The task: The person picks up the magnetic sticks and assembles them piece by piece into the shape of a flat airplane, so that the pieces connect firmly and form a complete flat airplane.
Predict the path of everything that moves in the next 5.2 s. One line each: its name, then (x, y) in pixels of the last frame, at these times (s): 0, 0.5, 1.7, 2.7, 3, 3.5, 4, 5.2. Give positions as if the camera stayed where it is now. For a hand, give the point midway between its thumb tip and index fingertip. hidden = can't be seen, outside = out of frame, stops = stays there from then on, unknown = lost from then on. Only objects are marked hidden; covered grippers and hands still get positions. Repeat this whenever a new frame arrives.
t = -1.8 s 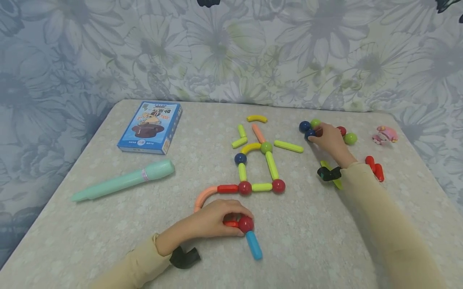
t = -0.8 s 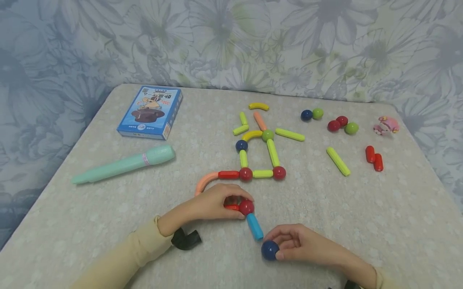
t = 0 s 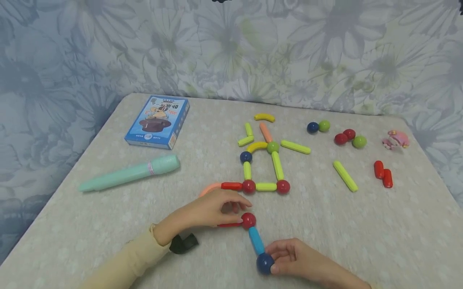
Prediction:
magnetic stick and ball assembly: (249, 186) (249, 189) (251, 175) (250, 174) stops
dark blue magnetic ball: (265, 263) (265, 265) (266, 241) (262, 238) (261, 237) (259, 239) stops
left hand: (241, 211) (245, 186) (243, 209) (250, 221) stops
right hand: (260, 259) (261, 260) (260, 239) (261, 238) (260, 237) (259, 236) (271, 201) (258, 115)

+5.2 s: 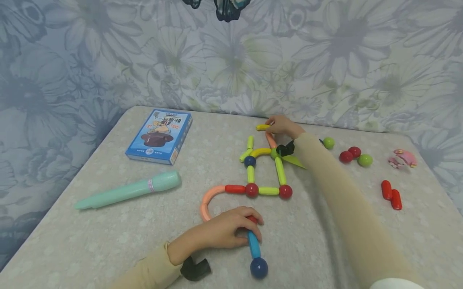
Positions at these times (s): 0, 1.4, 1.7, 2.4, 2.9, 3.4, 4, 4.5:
curved yellow magnetic stick: (265, 127) (295, 249) (288, 272) (283, 278) (283, 276) (282, 281) (280, 279) (274, 273)
left hand: (250, 241) (251, 235) (250, 235) (251, 234) (250, 232) (221, 226) (217, 220) (220, 215)
right hand: (261, 129) (285, 251) (280, 276) (274, 280) (272, 280) (273, 288) (270, 283) (265, 276)

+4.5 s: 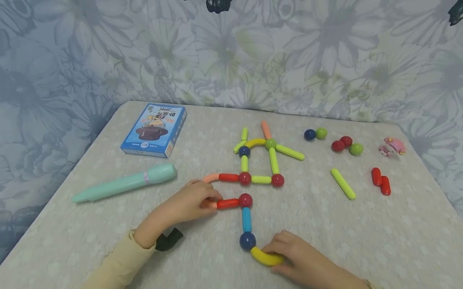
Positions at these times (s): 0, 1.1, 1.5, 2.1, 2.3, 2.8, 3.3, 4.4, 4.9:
dark blue magnetic ball: (310, 135) (310, 135) (310, 135) (310, 135) (310, 135) (311, 133) (313, 134) (282, 242) (282, 242)
left hand: (214, 205) (246, 251) (247, 254) (247, 252) stops
right hand: (258, 262) (263, 259) (266, 254) (299, 172) (305, 150) (299, 130) (302, 132) (273, 240) (274, 240)

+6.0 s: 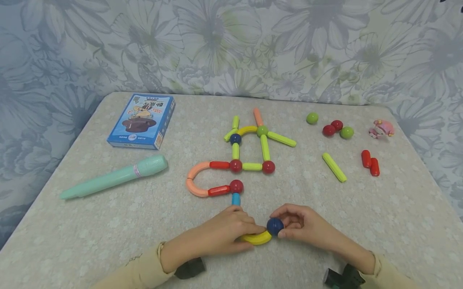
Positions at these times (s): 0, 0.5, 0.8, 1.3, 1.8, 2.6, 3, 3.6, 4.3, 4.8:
curved yellow magnetic stick: (256, 238) (256, 239) (256, 241) (256, 242) (257, 242) (256, 242) (256, 243) (255, 244) (250, 250) (250, 250)
long lime magnetic stick: (282, 140) (282, 140) (281, 139) (280, 138) (285, 138) (283, 200) (278, 203) (276, 206) (270, 211) (269, 212)
left hand: (254, 240) (254, 241) (254, 242) (254, 242) (254, 244) (254, 244) (254, 245) (253, 245) (234, 195) (233, 190)
right hand: (269, 225) (278, 154) (267, 132) (263, 136) (271, 130) (273, 183) (269, 187) (268, 193) (261, 201) (260, 202)

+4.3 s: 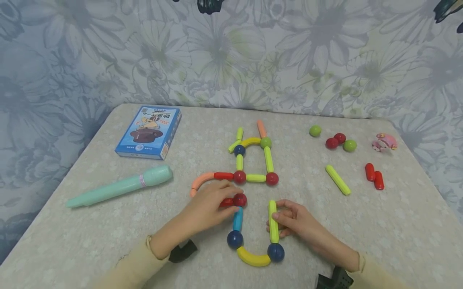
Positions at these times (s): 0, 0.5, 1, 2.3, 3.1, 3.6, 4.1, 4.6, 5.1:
green magnetic ball: (350, 145) (350, 145) (350, 145) (350, 145) (350, 145) (349, 145) (348, 142) (274, 194) (274, 197)
left hand: (238, 205) (237, 200) (237, 199) (262, 234) (269, 246) (269, 246) (268, 246) (269, 246) (257, 221)
right hand: (265, 211) (264, 213) (264, 210) (267, 209) (285, 182) (346, 138) (337, 142) (269, 191) (270, 194)

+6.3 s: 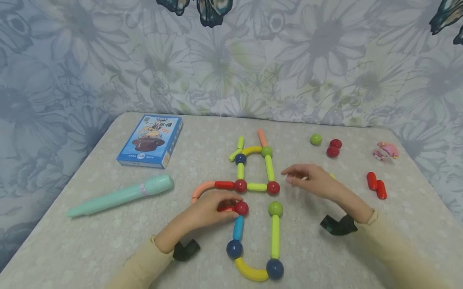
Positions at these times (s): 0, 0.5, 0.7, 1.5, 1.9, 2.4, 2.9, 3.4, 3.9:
short lime magnetic stick: (241, 142) (241, 142) (242, 142) (239, 141) (260, 168) (261, 201) (262, 205) (258, 207) (258, 208)
left hand: (235, 208) (235, 207) (235, 207) (236, 207) (235, 206) (234, 206) (234, 206) (234, 204) (221, 190)
right hand: (278, 178) (249, 136) (240, 137) (234, 141) (254, 168) (254, 202) (255, 208) (251, 207) (261, 209)

